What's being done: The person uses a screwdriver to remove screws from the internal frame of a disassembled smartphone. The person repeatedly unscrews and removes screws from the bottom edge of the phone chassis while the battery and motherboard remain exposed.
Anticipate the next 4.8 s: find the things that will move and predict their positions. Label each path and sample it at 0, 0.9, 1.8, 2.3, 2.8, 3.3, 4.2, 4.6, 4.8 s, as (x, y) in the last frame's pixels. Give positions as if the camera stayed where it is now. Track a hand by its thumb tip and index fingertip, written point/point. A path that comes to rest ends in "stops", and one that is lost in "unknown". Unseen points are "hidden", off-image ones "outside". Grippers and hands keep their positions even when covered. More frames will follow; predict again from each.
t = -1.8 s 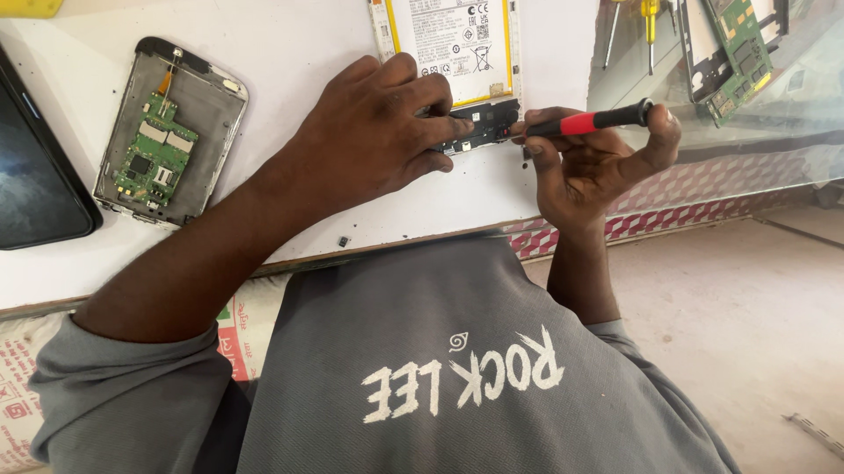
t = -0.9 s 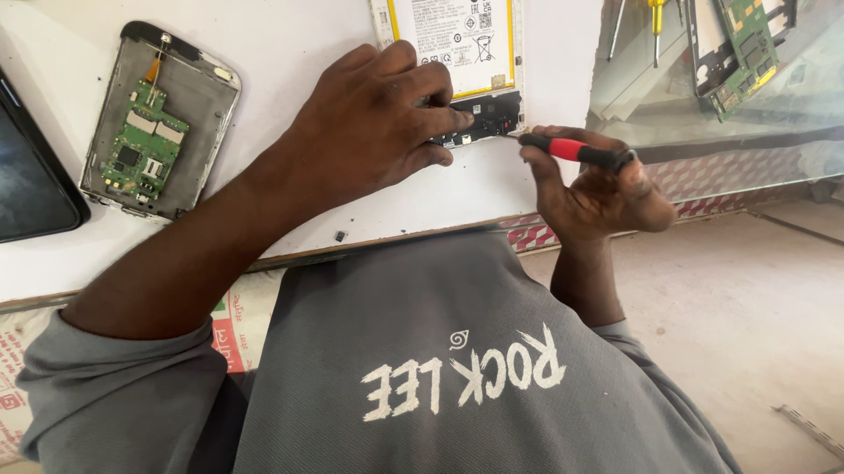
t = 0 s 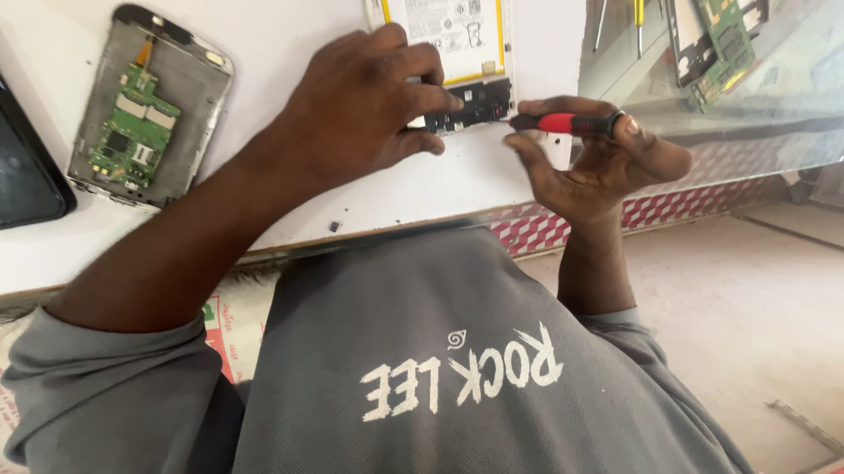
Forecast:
red and black screwdriver: (561, 124) (556, 138) (513, 76) (521, 68) (516, 73) (494, 71) (480, 86) (477, 80) (488, 78)
left hand: (438, 157)/(450, 109) (437, 164)/(438, 87) (427, 156)/(437, 78) (428, 155)/(437, 73) (427, 155)/(437, 75) (427, 155)/(438, 72) (426, 152)/(436, 68) stops
right hand: (515, 132)/(623, 126) (521, 139)/(620, 128) (483, 93)/(587, 51) (484, 79)/(590, 40) (479, 81)/(588, 45) (459, 87)/(542, 36) (471, 104)/(520, 53) (466, 107)/(527, 65) (469, 93)/(541, 54)

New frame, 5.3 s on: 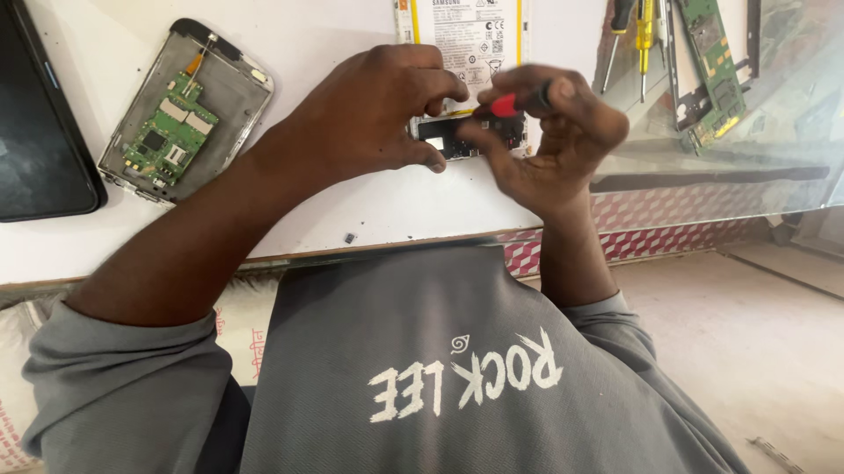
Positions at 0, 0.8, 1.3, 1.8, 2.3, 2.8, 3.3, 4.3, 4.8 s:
red and black screwdriver: (508, 104) (512, 111) (513, 113) (507, 108) (510, 109) (517, 103) (544, 98) (551, 95) (560, 96)
left hand: (442, 177)/(456, 98) (442, 180)/(459, 100) (441, 178)/(457, 97) (444, 172)/(458, 99) (446, 170)/(457, 98) (449, 158)/(454, 99) (455, 138)/(445, 123) outside (363, 16)/outside
right hand: (471, 132)/(563, 91) (476, 127)/(570, 91) (484, 128)/(563, 94) (475, 130)/(554, 91) (484, 126)/(557, 85) (489, 120)/(569, 74) (505, 120)/(620, 74) (512, 112)/(626, 68) (518, 113)/(635, 71)

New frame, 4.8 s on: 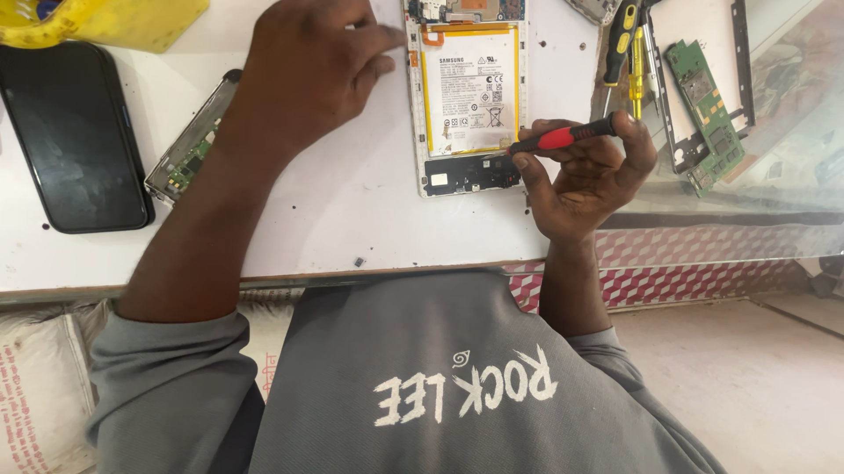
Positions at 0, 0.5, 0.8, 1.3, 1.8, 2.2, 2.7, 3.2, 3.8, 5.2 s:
red and black screwdriver: (559, 138) (563, 138) (565, 137) (558, 138) (498, 160) (489, 151) (498, 149) (471, 163) (468, 154) (465, 156)
left hand: (384, 70)/(386, 46) (326, 13)/(324, 1) (339, 27)/(336, 24) (427, 141)/(431, 97) (426, 210)/(450, 145) (434, 210)/(453, 144) (436, 210)/(460, 143) (435, 209)/(456, 145) (436, 209)/(447, 150) (435, 214)/(445, 151)
right hand: (522, 153)/(624, 117) (526, 152)/(631, 115) (527, 150)/(631, 114) (520, 154)/(622, 119) (472, 177)/(542, 146) (464, 167)/(532, 133) (474, 167)/(544, 137) (448, 177)/(506, 154) (455, 159)/(499, 135) (450, 175)/(481, 134)

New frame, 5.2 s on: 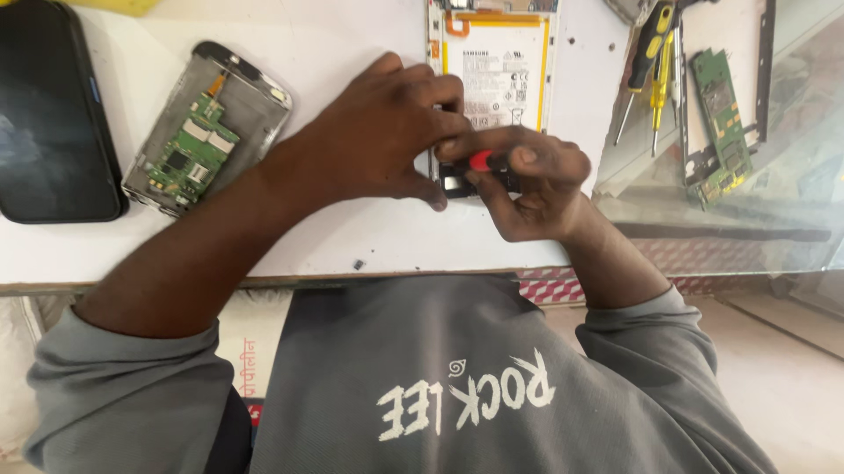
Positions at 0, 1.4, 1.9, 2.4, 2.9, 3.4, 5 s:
red and black screwdriver: (484, 161) (487, 143) (483, 135) (491, 131) (483, 142) (489, 130) (512, 109)
left hand: (438, 214)/(455, 148) (438, 208)/(458, 132) (434, 210)/(453, 129) (431, 202)/(450, 127) (428, 193)/(443, 139) (428, 193)/(443, 143) (435, 176)/(438, 151)
right hand: (461, 177)/(510, 142) (463, 161)/(519, 122) (452, 163)/(522, 113) (462, 155)/(531, 108) (450, 162)/(516, 122) (460, 157)/(533, 103) (480, 139)/(568, 72)

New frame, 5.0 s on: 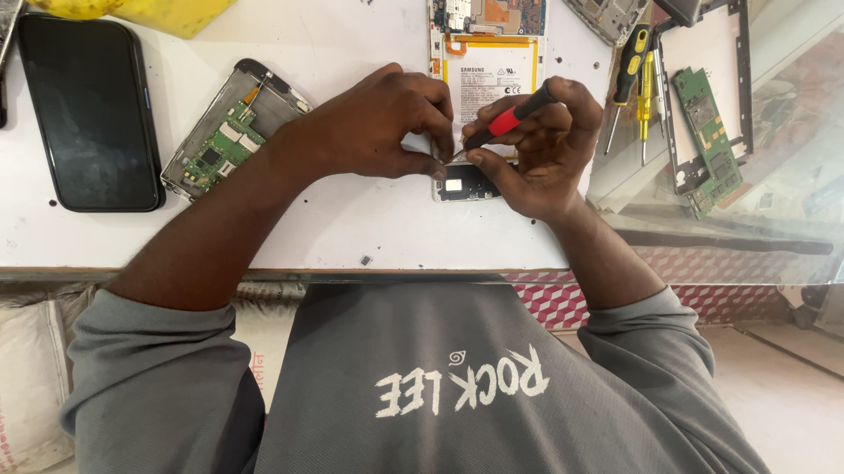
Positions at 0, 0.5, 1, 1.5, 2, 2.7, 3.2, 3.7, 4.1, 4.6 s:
red and black screwdriver: (505, 121) (534, 98) (540, 94) (541, 99) (485, 157) (479, 169) (481, 200) (480, 186) (480, 177) (479, 175)
left hand: (438, 184)/(440, 162) (360, 16)/(355, 13) unknown
right hand: (478, 150)/(551, 85) (500, 125)/(603, 58) (504, 125)/(606, 55) (504, 126)/(602, 57) (465, 189)/(509, 123) (456, 198)/(500, 141) (457, 210)/(496, 193) (465, 199)/(498, 164) (463, 204)/(507, 162) (465, 197)/(506, 153)

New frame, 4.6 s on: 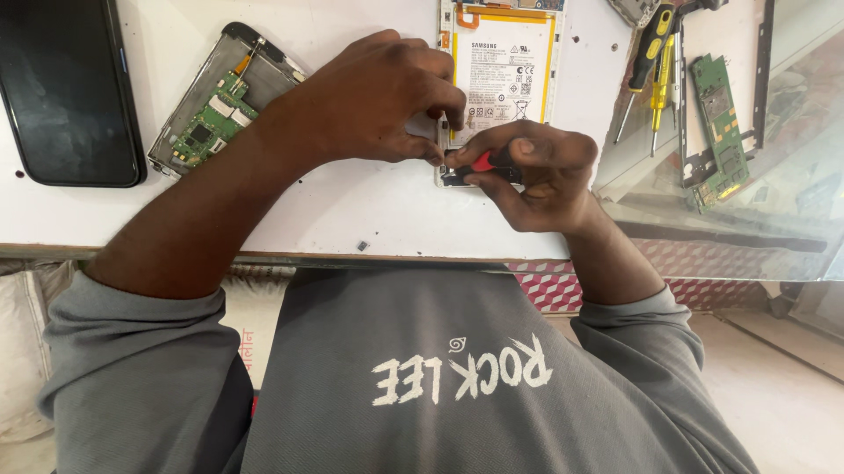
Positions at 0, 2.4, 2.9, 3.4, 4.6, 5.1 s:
red and black screwdriver: (485, 161) (544, 94) (543, 97) (570, 89) (537, 72) (524, 66)
right hand: (468, 183)/(517, 140) (503, 121)/(612, 48) (503, 122)/(610, 47) (564, 76)/(644, 30) (503, 99)/(583, 13) (499, 94)/(538, 80)

